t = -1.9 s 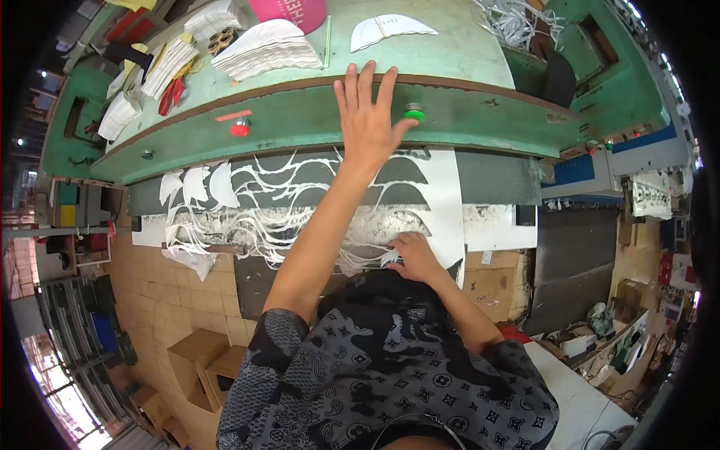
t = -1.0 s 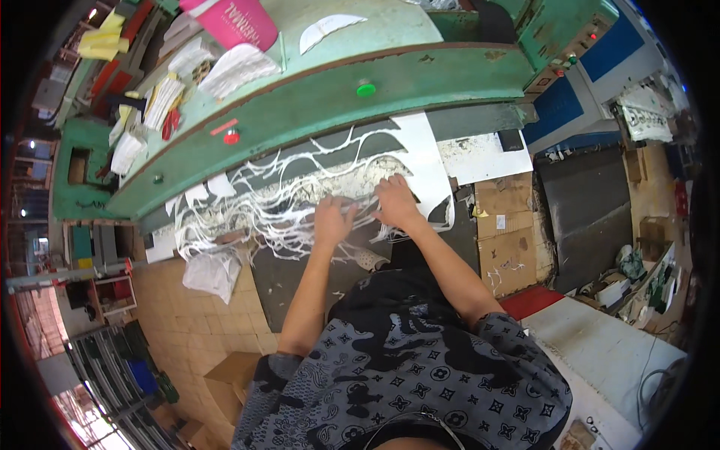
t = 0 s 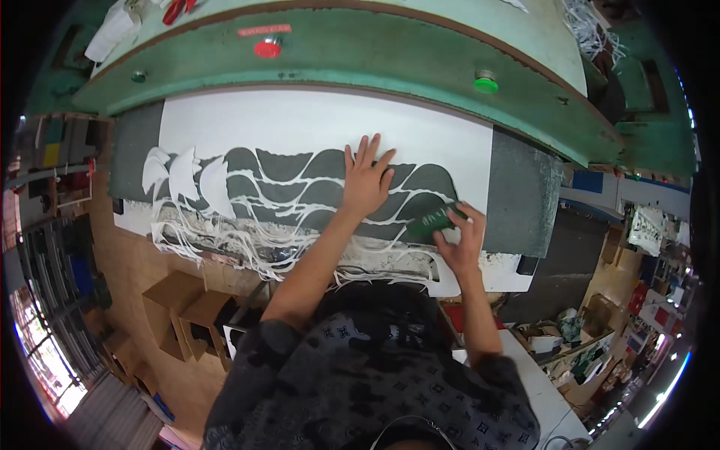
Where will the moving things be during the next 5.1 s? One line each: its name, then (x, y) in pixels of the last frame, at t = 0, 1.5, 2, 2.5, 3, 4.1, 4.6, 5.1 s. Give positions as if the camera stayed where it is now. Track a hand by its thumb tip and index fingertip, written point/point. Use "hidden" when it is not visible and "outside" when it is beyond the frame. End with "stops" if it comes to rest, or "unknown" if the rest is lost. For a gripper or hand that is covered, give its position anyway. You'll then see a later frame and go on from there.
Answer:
dark green metal cutting die: (431, 223) (460, 276) (458, 214) (473, 216) (472, 221) stops
left hand: (395, 181)/(396, 161) (298, 201)/(297, 185) (379, 228)/(373, 202) (449, 271)/(456, 236) (450, 272)/(455, 243) (447, 275)/(455, 250) stops
right hand: (441, 237)/(450, 219) (465, 267)/(453, 257) (463, 249)/(474, 218) (464, 241)/(482, 228) (464, 243)/(484, 222) (467, 243)/(483, 234) stops

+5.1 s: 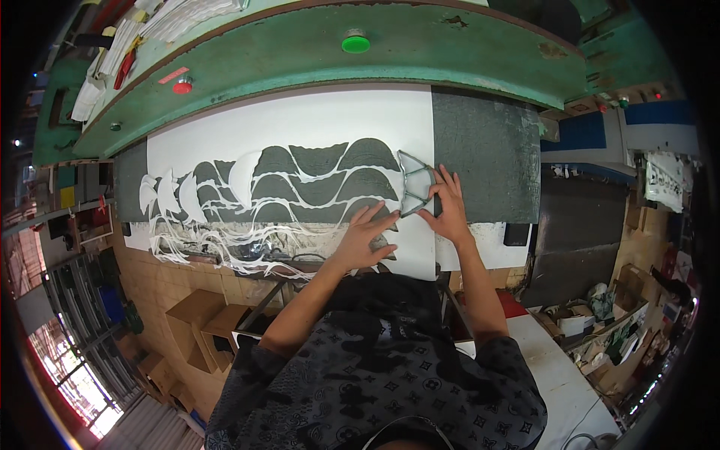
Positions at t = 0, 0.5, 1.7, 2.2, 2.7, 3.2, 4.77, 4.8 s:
white crescent-shaped cut piece: (243, 177) (243, 171) (186, 177) (183, 188) (179, 202) (174, 261) (144, 199) (143, 197)
white crescent-shaped cut piece: (189, 198) (189, 198) (181, 181) (178, 191) (175, 204) (168, 260) hidden hidden
left hand: (393, 248)/(399, 215) (255, 178)/(233, 169) (195, 188)/(177, 179) (197, 190)/(180, 175) (170, 218)/(167, 193) (163, 194)/(155, 171) (147, 201)/(141, 195) (145, 199)/(140, 194)
right hand: (419, 209)/(432, 195) (421, 221)/(441, 196) (231, 263)/(227, 253) (205, 226)/(201, 217) (179, 205)/(195, 185) (165, 269)/(177, 247) (148, 203)/(140, 189) (147, 201)/(140, 188)

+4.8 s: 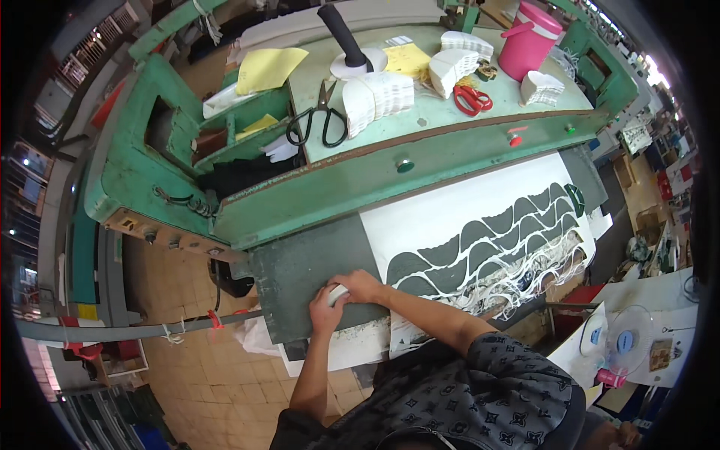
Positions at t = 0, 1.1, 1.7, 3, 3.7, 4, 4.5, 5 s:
white crescent-shaped cut piece: (338, 295) (455, 304) (466, 260) (416, 349) (417, 357) (419, 354) hidden hidden
thick banded stack of white crescent pieces: (452, 70) (432, 73) (464, 107) (438, 335) (432, 349) (433, 345) (436, 345) (440, 342)
left hand: (350, 295)/(336, 291) (454, 308)/(443, 295) (468, 267)/(447, 261) (418, 339)/(417, 331) (416, 348)/(414, 346) (414, 344)/(413, 343) (421, 338)/(413, 333) (436, 347)/(430, 318)
right hand: (343, 300)/(329, 284) (438, 61)/(450, 51) (481, 103)/(482, 86) (448, 330)/(441, 303) (441, 339)/(434, 338) (441, 334)/(439, 332) (441, 332)/(438, 329) (447, 323)/(439, 318)

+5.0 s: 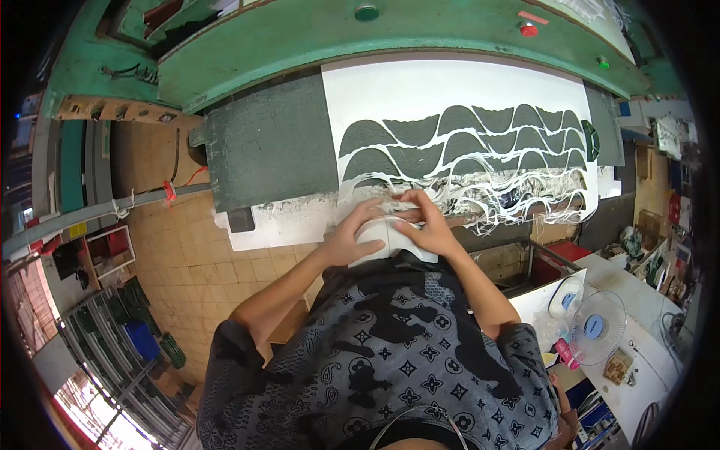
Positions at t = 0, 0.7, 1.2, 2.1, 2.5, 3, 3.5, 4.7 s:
thick banded stack of white crescent pieces: (389, 238) (399, 264) (343, 191) (288, 163) (284, 159) (293, 166) (288, 172) (291, 165)
left hand: (383, 243)/(384, 206) (400, 314)/(393, 222) (342, 210)/(325, 167) (286, 182)/(266, 132) (278, 164)/(260, 127) (294, 185)/(276, 146) (294, 185)/(279, 156) (291, 185)/(267, 147)
right hand: (400, 216)/(393, 208) (394, 293)/(419, 228) (348, 218)/(349, 165) (297, 200)/(293, 124) (298, 180)/(301, 109) (311, 184)/(294, 142) (289, 187)/(281, 155) (295, 186)/(302, 126)

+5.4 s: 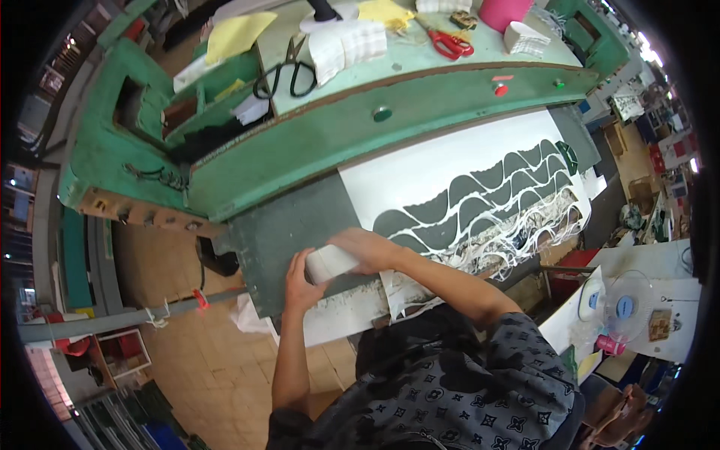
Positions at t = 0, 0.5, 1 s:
thick banded stack of white crescent pieces: (332, 262) (397, 52) (393, 60)
left hand: (333, 279)/(311, 246) (391, 70)/(357, 52) (385, 88)/(355, 57)
right hand: (351, 271)/(330, 240) (414, 50)/(410, 46) (421, 75)/(419, 46)

